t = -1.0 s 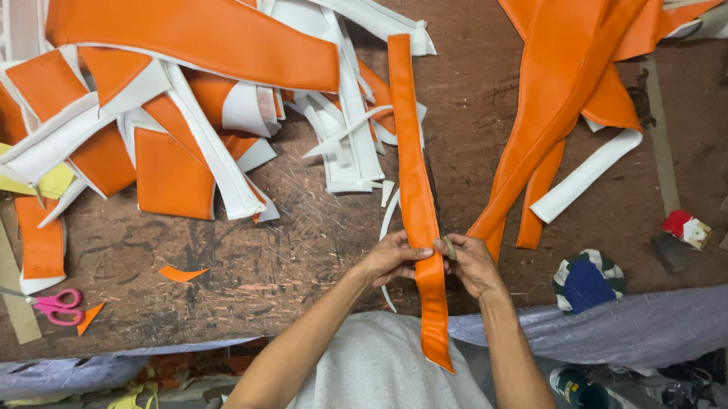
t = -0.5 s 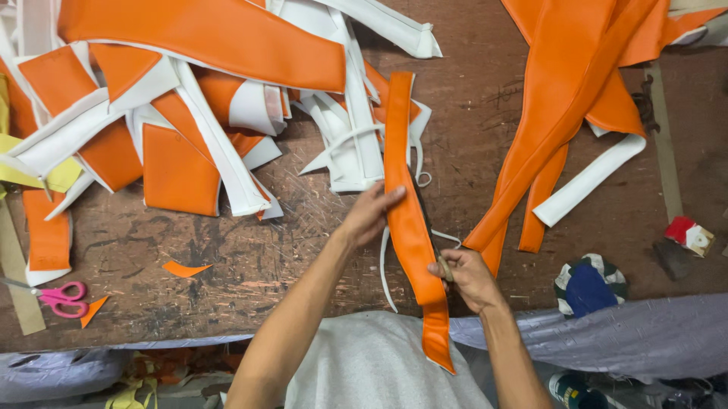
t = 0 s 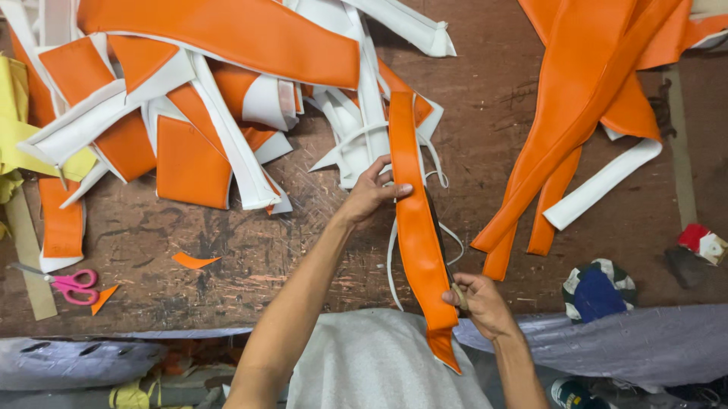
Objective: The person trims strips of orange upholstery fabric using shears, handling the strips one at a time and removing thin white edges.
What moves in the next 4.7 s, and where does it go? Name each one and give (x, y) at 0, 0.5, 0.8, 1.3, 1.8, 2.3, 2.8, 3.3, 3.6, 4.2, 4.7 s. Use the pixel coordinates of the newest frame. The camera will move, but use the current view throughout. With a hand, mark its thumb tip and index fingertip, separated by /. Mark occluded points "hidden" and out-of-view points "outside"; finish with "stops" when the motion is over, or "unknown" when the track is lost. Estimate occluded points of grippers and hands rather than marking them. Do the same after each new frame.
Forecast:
long orange upholstery strip with white backing: (417, 241) (421, 240) (420, 247) (420, 252) stops
large metal shears: (444, 259) (444, 248) (443, 247) (443, 253) (444, 244) (443, 241) (443, 239) (446, 236) (443, 237) (442, 243) (443, 224)
left hand: (409, 190)/(405, 158) (422, 203)/(416, 168) (421, 213)/(413, 174) (423, 222)/(417, 179) (418, 181)/(418, 164) (422, 196)/(416, 157) (421, 195)/(414, 153) (423, 194)/(419, 154) (423, 196)/(418, 153) (417, 169)/(412, 140) (423, 180)/(416, 140)
right hand: (445, 296)/(440, 288) (449, 286)/(436, 280) (447, 285)/(434, 282) (445, 288)/(438, 289) (446, 284)/(440, 281) (447, 281)/(435, 274) (447, 280)/(435, 272) (451, 276)/(437, 268) (448, 279)/(439, 273) (444, 281)/(437, 275) (446, 267)/(435, 259)

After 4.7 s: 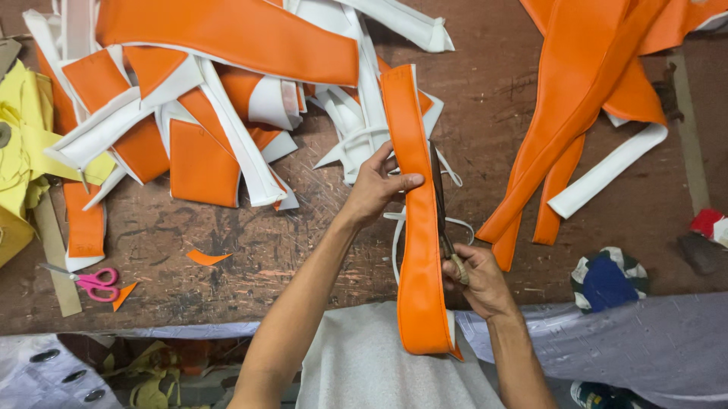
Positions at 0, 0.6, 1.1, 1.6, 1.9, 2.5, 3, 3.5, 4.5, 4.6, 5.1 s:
long orange upholstery strip with white backing: (421, 254) (420, 262) (416, 268) (413, 270) (413, 281) (411, 293) (413, 298) (414, 300) (452, 236) (497, 200) (572, 10)
large metal shears: (442, 223) (444, 227) (446, 223) (441, 226) (443, 222) (445, 223) (452, 211) (452, 208) (498, 193) (567, 143) (474, 167)
left hand: (419, 179)/(412, 141) (423, 189)/(417, 149) (428, 203)/(423, 157) (419, 150)/(415, 123) (426, 170)/(422, 142) (429, 181)/(426, 150) (437, 195)/(434, 165) (435, 205)/(434, 173) (438, 136)/(429, 127) (446, 142)/(437, 134) (415, 172)/(406, 157)
right hand: (446, 264)/(437, 257) (447, 268)/(438, 261) (447, 262)/(441, 257) (439, 269)/(434, 262) (443, 263)/(435, 255) (442, 260)/(437, 253) (445, 247)/(437, 239) (446, 247)/(442, 239) (472, 237)/(477, 223) (526, 193)/(535, 183) (589, 58)/(596, 57)

